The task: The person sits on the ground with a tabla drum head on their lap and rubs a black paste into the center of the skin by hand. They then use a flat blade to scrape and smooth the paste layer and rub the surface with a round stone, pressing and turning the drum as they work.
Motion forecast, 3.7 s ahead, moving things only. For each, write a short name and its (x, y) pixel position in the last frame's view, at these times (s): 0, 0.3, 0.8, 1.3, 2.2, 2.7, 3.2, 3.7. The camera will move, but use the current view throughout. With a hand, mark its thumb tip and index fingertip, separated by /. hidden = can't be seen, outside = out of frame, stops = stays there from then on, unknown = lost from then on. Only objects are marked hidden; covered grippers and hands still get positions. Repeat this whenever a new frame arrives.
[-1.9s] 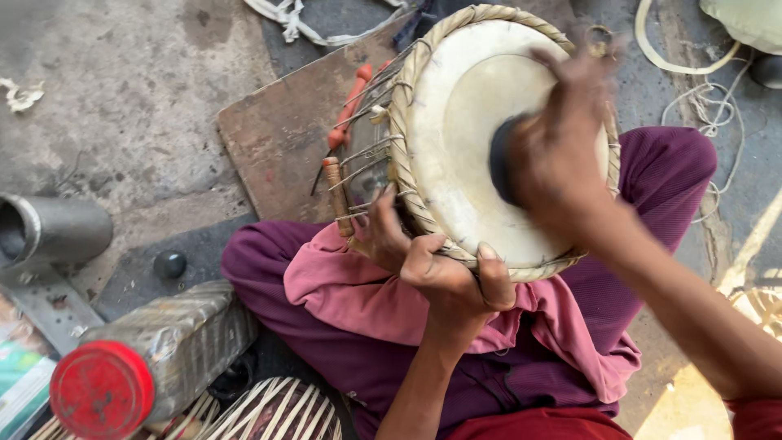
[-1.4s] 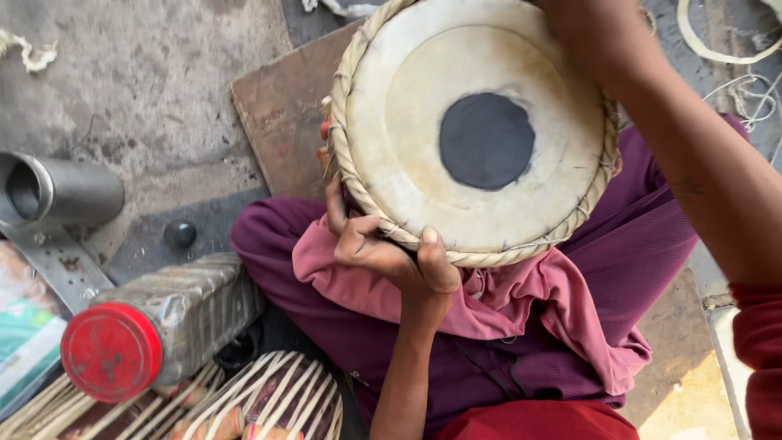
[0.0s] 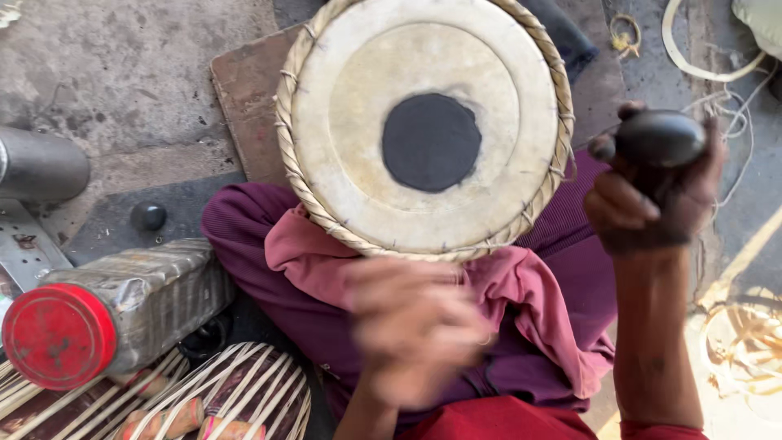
round black polishing stone: (660, 138) (651, 203) (653, 274) (637, 270) (646, 263) (648, 261) stops
left hand: (489, 269)/(468, 246) (623, 230)/(683, 200) (634, 278)/(653, 264) (627, 323)/(610, 289) (507, 245)/(514, 160) (491, 324)/(437, 214) (476, 293)/(437, 196) (418, 271)/(315, 193)
right hand: (719, 120)/(628, 108) outside/(641, 169) (746, 200)/(709, 205) (776, 253)/(739, 266) (708, 231)/(702, 225) (708, 227)/(699, 224) (717, 230)/(708, 219) (738, 211)/(709, 197)

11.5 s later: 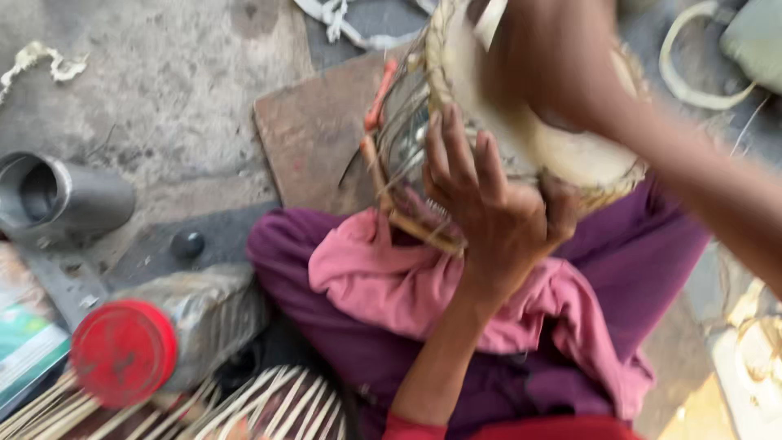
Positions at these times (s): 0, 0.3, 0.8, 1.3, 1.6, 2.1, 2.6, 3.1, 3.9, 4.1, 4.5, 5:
tabla drum with cream skin and black center: (507, 122) (523, 109) (512, 127) (484, 149) (474, 145) (474, 145) (474, 145) (482, 148) (467, 146) (463, 141) stops
round black polishing stone: hidden hidden hidden (710, 256) (689, 265) (681, 251) (710, 180) (658, 294) (632, 193) (590, 198) (541, 204) hidden
left hand: (539, 176)/(468, 142) (542, 176)/(470, 137) (496, 210)/(434, 165) (447, 260)/(435, 199) (497, 182)/(498, 114) (572, 279)/(627, 219) (478, 240)/(487, 200) (410, 162)/(352, 124) (393, 153)/(347, 114) (439, 193)/(409, 166) (550, 248)/(505, 177) (531, 208)/(521, 185)
right hand: (481, 43)/(502, 18) (511, 35)/(503, 24) (531, 61)/(534, 46) (667, 228)/(677, 223) (678, 253)/(689, 256) (680, 218)/(689, 222) (691, 186)/(691, 187) (643, 264)/(656, 258) (684, 84)/(661, 96) (678, 66)/(633, 84) (553, 112)/(541, 77) (774, 108)/(635, 29)

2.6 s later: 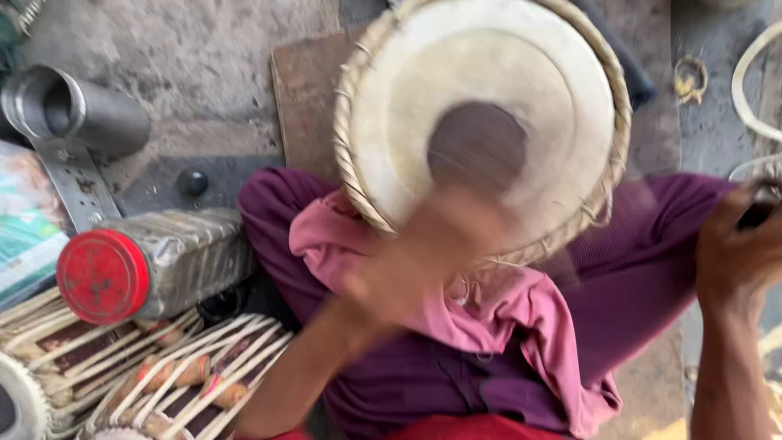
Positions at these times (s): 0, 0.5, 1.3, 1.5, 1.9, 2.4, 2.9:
tabla drum with cream skin and black center: (480, 126) (491, 139) (477, 133) (470, 128) (470, 128) (470, 128) (471, 121)
round black polishing stone: (755, 215) (658, 322) (650, 216) (599, 213) (540, 210) hidden hidden
left hand: (477, 231)/(494, 192) (419, 138)/(362, 88) (400, 126)/(357, 76) (436, 178)/(408, 144) (538, 258)/(502, 176) (531, 212)/(522, 187) (462, 87)/(449, 71)
right hand: (732, 218)/(731, 219) (652, 288)/(668, 285) (747, 105)/(711, 114) (742, 82)/(677, 95) (574, 114)/(575, 69) outside/(701, 29) (626, 135)/(613, 97)

